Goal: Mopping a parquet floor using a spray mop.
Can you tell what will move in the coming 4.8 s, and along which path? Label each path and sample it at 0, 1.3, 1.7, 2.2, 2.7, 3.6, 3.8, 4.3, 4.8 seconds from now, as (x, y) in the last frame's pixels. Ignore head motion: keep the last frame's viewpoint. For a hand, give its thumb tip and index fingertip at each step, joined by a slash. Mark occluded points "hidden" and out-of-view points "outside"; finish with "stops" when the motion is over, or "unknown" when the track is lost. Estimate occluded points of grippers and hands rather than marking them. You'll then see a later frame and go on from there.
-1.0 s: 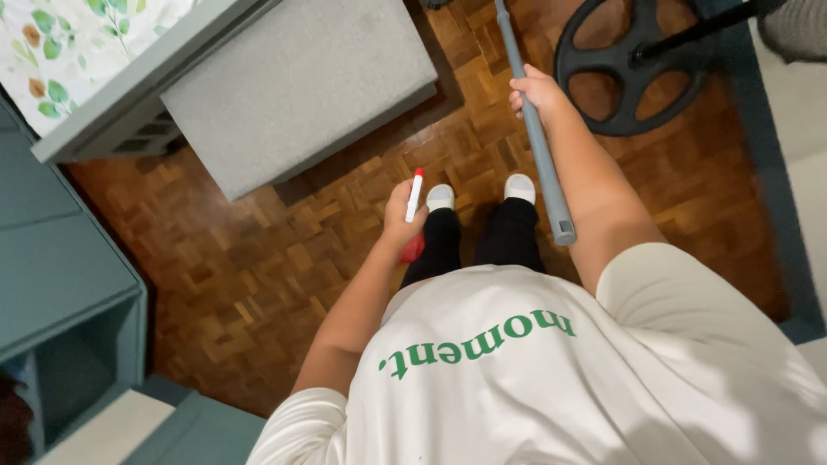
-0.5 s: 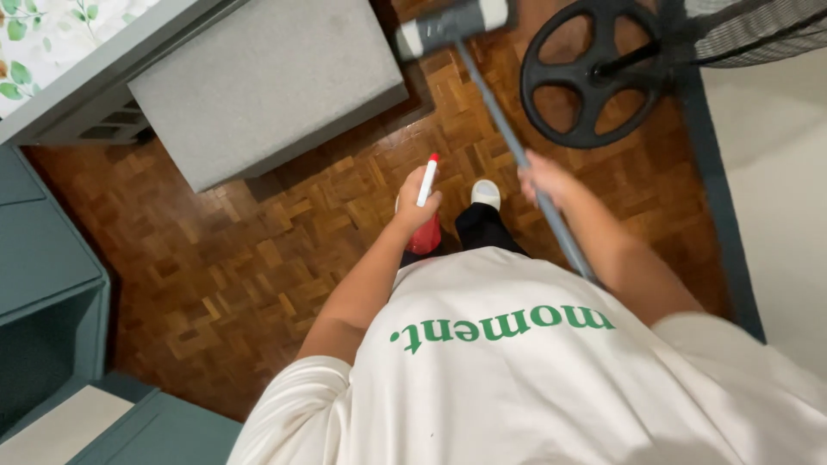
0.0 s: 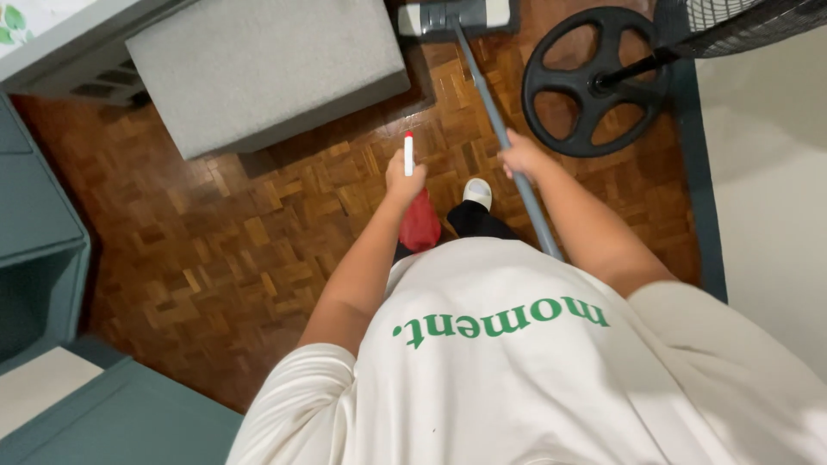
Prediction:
gray flat mop: (481, 83) (471, 62) (439, 19) (481, 74) (539, 0) (550, 24) outside outside outside
red spray bottle with white trigger head: (415, 204) (410, 209) (372, 176) (374, 100) (374, 68) outside outside outside outside
left hand: (420, 169)/(415, 157) (416, 175)/(411, 160) (382, 149)/(378, 128) (403, 84)/(410, 62) (398, 51)/(405, 25) outside outside outside outside
right hand: (498, 154)/(506, 132) (488, 132)/(494, 113) (444, 87)/(455, 73) (479, 155)/(496, 146) (517, 71)/(533, 68) (501, 98)/(518, 105) (500, 67)/(516, 77) (461, 30)/(488, 48) (467, 42)/(496, 51)

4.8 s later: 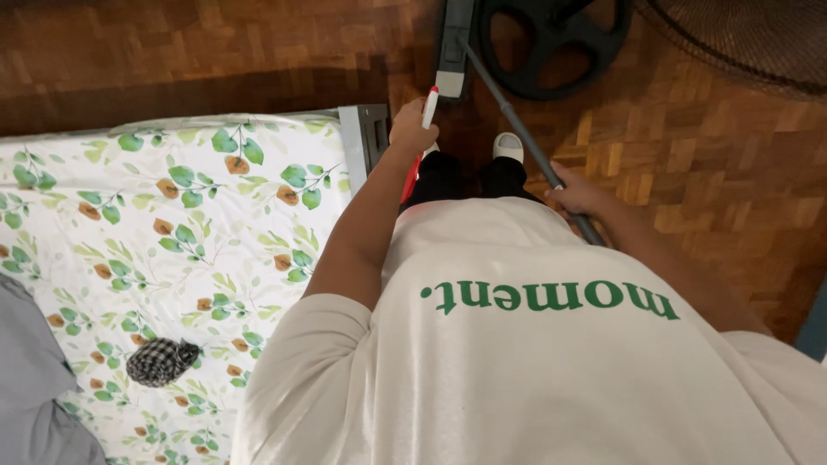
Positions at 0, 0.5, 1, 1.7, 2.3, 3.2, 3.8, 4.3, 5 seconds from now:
gray flat mop: (505, 107) (510, 89) (500, 80) (410, 52) (459, 64) (473, 62) (469, 67) (417, 58) (281, 39)
red spray bottle with white trigger head: (419, 145) (410, 172) (411, 180) (376, 174) (388, 162) (413, 158) (424, 146) (404, 147) (375, 178)
left hand: (431, 127)/(425, 103) (417, 143)/(406, 133) (412, 154)/(403, 144) (378, 144)/(370, 131) (383, 127)/(376, 119) (389, 137)/(355, 126) (391, 120)/(385, 115) (374, 123)/(370, 122) (349, 157)/(342, 153)
right hand: (544, 196)/(550, 164) (563, 171)/(562, 135) (565, 151)/(557, 115) (468, 117)/(462, 84) (548, 122)/(526, 90) (576, 110)/(552, 85) (570, 103)/(560, 76) (512, 83)/(503, 57) (356, 43)/(329, 28)

